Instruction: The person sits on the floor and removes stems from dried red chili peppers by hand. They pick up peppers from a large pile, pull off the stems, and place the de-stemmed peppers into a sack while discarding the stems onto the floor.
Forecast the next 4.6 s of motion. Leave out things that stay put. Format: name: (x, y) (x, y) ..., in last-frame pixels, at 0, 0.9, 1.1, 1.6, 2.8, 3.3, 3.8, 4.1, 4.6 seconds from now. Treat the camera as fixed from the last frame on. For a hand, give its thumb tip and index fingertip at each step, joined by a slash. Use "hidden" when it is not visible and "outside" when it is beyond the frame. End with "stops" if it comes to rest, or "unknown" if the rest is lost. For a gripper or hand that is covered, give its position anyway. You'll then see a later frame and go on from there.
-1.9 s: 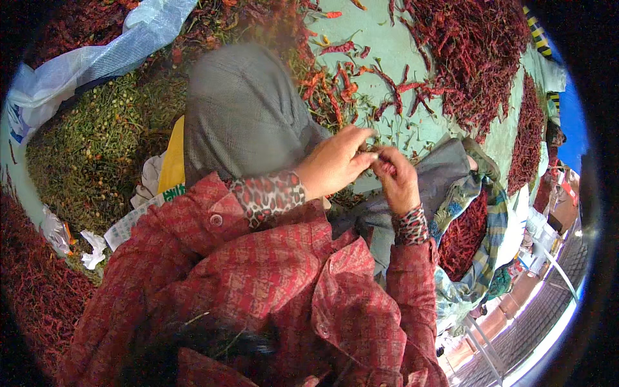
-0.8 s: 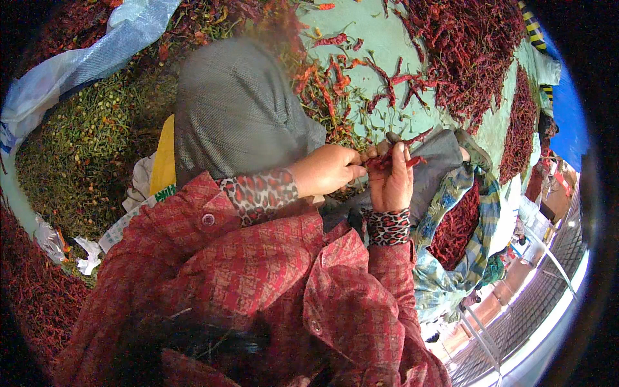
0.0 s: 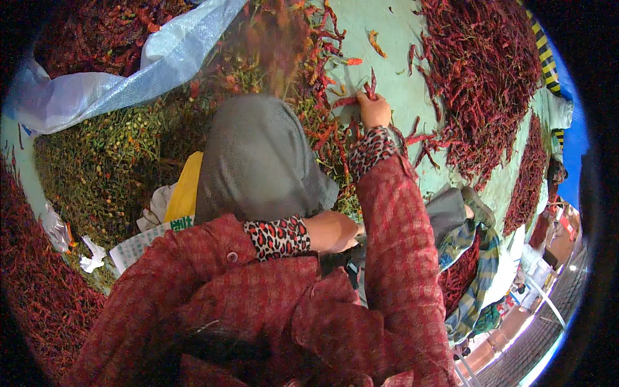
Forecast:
bunch of dried red chili peppers: (369, 93) (383, 219) (380, 222) (379, 229) (395, 207) (408, 182) (417, 148) (390, 195) (388, 205)
left hand: (357, 243)/(349, 236) (382, 208)/(382, 206) (379, 208)/(375, 205) (374, 198)/(367, 198) (367, 224)/(357, 218) (366, 237)/(365, 232) (364, 214)/(365, 202) (364, 211)/(357, 202) (368, 236)/(359, 228)
right hand: (357, 91)/(368, 99) (381, 212)/(382, 202) (369, 216)/(372, 206) (374, 234)/(371, 225) (379, 208)/(378, 207) (406, 174)/(401, 177) (408, 147)/(405, 148) (380, 199)/(379, 197) (379, 205)/(375, 203)

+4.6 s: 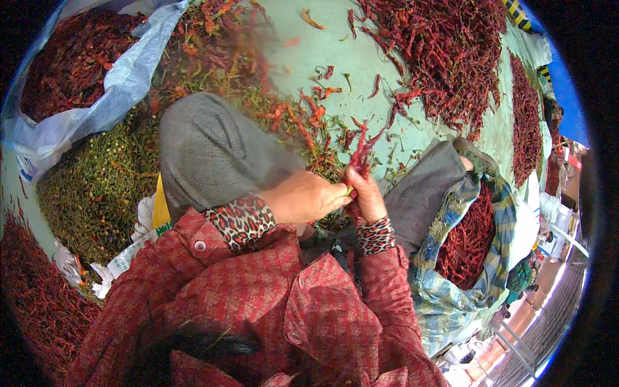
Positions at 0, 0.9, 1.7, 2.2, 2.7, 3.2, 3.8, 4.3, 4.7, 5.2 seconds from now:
bunch of dried red chili peppers: (359, 166) (370, 168) (401, 110) (384, 145) (352, 178) (375, 184) (369, 110) (368, 103) (362, 172) (360, 185)
left hand: (344, 203)/(334, 198) (332, 182)/(328, 184) (324, 193)/(324, 185) (334, 166)/(336, 155) (341, 176)/(340, 177) (331, 162)/(327, 163) (333, 183)/(330, 175) (334, 174)/(335, 156) (339, 174)/(342, 157) (341, 189)/(342, 178)
right hand: (351, 169)/(346, 169) (353, 176)/(350, 169) (402, 98)/(403, 105) (375, 147)/(372, 144) (338, 186)/(337, 177) (360, 180)/(356, 183) (356, 114)/(364, 114) (356, 110)/(367, 109) (344, 176)/(346, 165) (345, 189)/(346, 176)

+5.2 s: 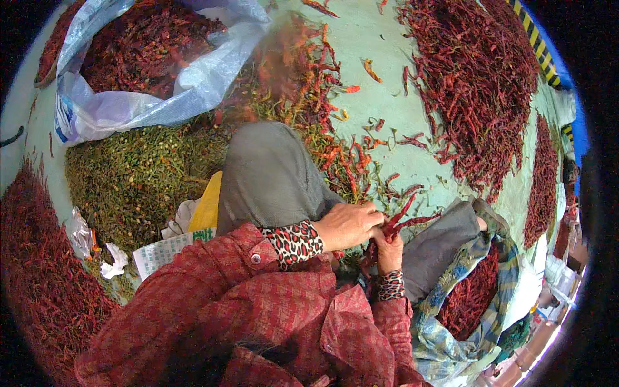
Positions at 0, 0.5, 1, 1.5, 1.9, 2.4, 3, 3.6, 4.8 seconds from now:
bunch of dried red chili peppers: (389, 230) (389, 233) (406, 204) (408, 148) (428, 211) (394, 242) hidden hidden hidden
left hand: (374, 232)/(377, 222) (377, 213)/(374, 214) (380, 214)/(376, 211) (372, 217)/(372, 210) (382, 205)/(383, 190) (375, 257)/(369, 248) (357, 261)/(363, 252) (370, 234)/(374, 223) (368, 241)/(365, 237)
right hand: (374, 231)/(377, 220) (373, 232)/(374, 224) (398, 198)/(397, 194) (412, 154)/(415, 144) (424, 203)/(422, 205) (391, 231)/(387, 231) (476, 309)/(485, 306) (408, 189)/(401, 191) (386, 205)/(386, 200)

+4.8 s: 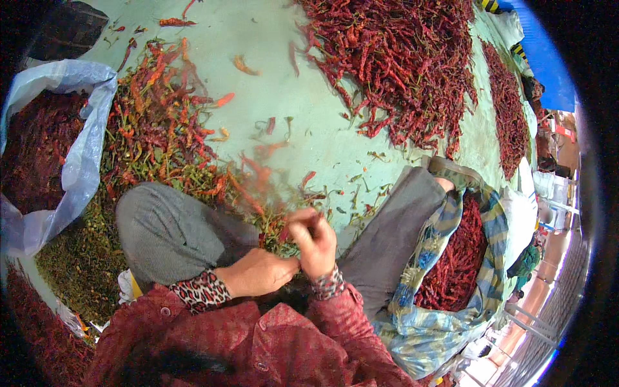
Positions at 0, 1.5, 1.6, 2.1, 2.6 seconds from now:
small bunch of dried red chili peppers: (300, 226) (309, 257) (301, 267) (307, 301) (306, 307)
left hand: (290, 266)/(286, 262) (291, 229)/(294, 222) (294, 233)/(297, 229) (285, 243)/(284, 241) (298, 267)/(298, 257)
right hand: (291, 227)/(292, 219) (334, 218)/(327, 215) (325, 227)/(318, 224) (322, 258)/(319, 244) (311, 257)/(305, 244)

